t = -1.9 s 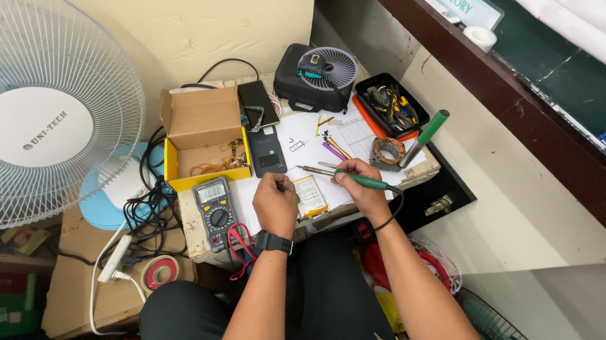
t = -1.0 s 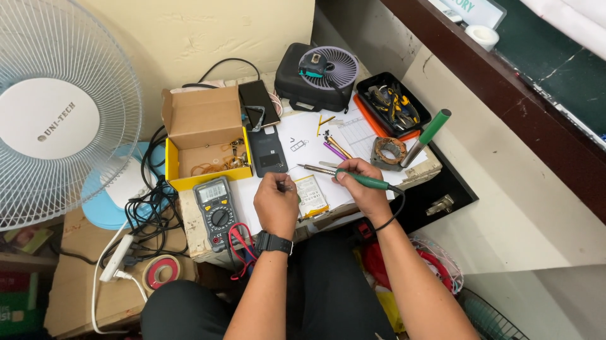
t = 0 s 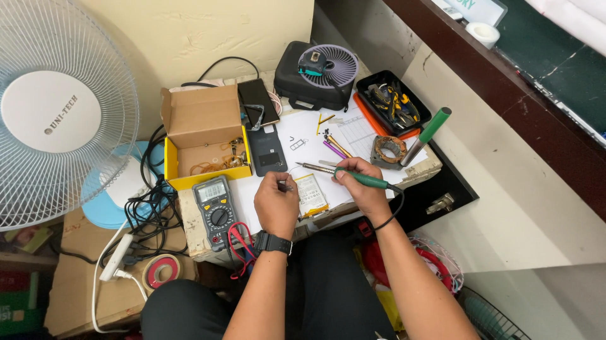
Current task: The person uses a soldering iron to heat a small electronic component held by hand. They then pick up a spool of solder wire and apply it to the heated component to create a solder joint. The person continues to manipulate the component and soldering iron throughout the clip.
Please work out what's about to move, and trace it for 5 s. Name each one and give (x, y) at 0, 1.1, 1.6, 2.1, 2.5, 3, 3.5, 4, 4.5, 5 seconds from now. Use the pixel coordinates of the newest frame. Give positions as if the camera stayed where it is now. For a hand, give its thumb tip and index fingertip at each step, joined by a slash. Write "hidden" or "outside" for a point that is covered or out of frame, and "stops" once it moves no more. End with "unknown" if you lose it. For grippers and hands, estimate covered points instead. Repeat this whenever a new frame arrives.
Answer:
green-handled soldering iron: (346, 174) (346, 172) (346, 173) (346, 172) (345, 171) (387, 191) (396, 278) (332, 296) (340, 296) (334, 292)
small coil of solder wire: (282, 185) (281, 185) (281, 186) (278, 185) (274, 183) (274, 184) (283, 187) (261, 300) stops
left hand: (286, 179)/(286, 178) (283, 180)/(285, 178) (284, 180)/(284, 179) (284, 176)/(283, 174) (282, 171)/(280, 170) (282, 172)/(280, 171) (295, 176)/(295, 177) (274, 287)/(273, 291) (274, 285)/(274, 276) (268, 283)/(269, 292)
right hand: (336, 172)/(337, 167) (339, 170)/(340, 166) (339, 170)/(340, 166) (340, 169)/(342, 164) (338, 168)/(343, 163) (382, 188)/(385, 180) (392, 275)/(390, 268) (327, 293)/(329, 288) (336, 292)/(335, 286) (332, 287)/(330, 284)

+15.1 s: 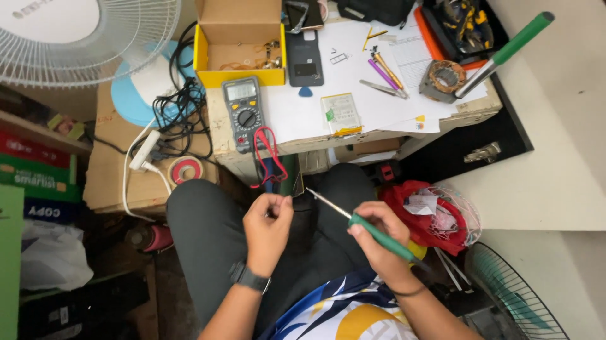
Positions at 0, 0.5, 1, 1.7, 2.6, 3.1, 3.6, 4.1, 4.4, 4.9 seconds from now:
green-handled soldering iron: (359, 222) (367, 230) (357, 212) (372, 199) (359, 203) (374, 199) (383, 198) (389, 197) (410, 185) (427, 178)
small coil of solder wire: (273, 211) (283, 212) (273, 211) (274, 149) hidden hidden hidden hidden (296, 125) (290, 125)
grey digital multimeter: (245, 114) (245, 114) (245, 114) (245, 109) (232, 109) stops
left hand: (286, 199)/(284, 208) (297, 200)/(292, 210) (287, 198)/(284, 208) (279, 133)/(278, 137) (268, 130)/(260, 136) (287, 116)/(289, 110) (278, 128)/(287, 107) (297, 115)/(287, 109) (317, 121)/(289, 102) (304, 122)/(295, 95)
right hand: (353, 223)/(358, 214) (360, 233)/(364, 222) (351, 214)/(355, 205) (368, 202)/(375, 194) (355, 205)/(358, 198) (369, 201)/(372, 196) (378, 200)/(381, 193) (385, 198)/(388, 191) (406, 187)/(411, 181) (423, 179)/(427, 175)

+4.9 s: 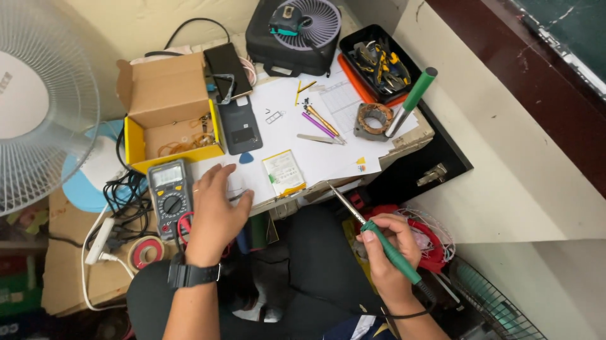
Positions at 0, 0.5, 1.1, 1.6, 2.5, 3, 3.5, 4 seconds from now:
green-handled soldering iron: (372, 229) (386, 226) (395, 219) (361, 241) (294, 294) (288, 302) (293, 299) (307, 281)
metal tweezers: (317, 139) (317, 139) (330, 135) (269, 210) (230, 254) (229, 253) (233, 253) (236, 253)
left hand: (247, 192)/(235, 167) (300, 137)/(303, 142) (316, 141)/(314, 140) (264, 218)/(271, 209) (225, 270)/(233, 258) (224, 268)/(231, 257) (227, 270)/(233, 258) (231, 270)/(237, 259)
right hand: (368, 232)/(372, 226) (381, 227)/(385, 222) (391, 221)/(395, 215) (363, 245)/(363, 235) (292, 304)/(290, 294) (285, 312)/(280, 309) (290, 312)/(286, 306) (308, 287)/(306, 273)

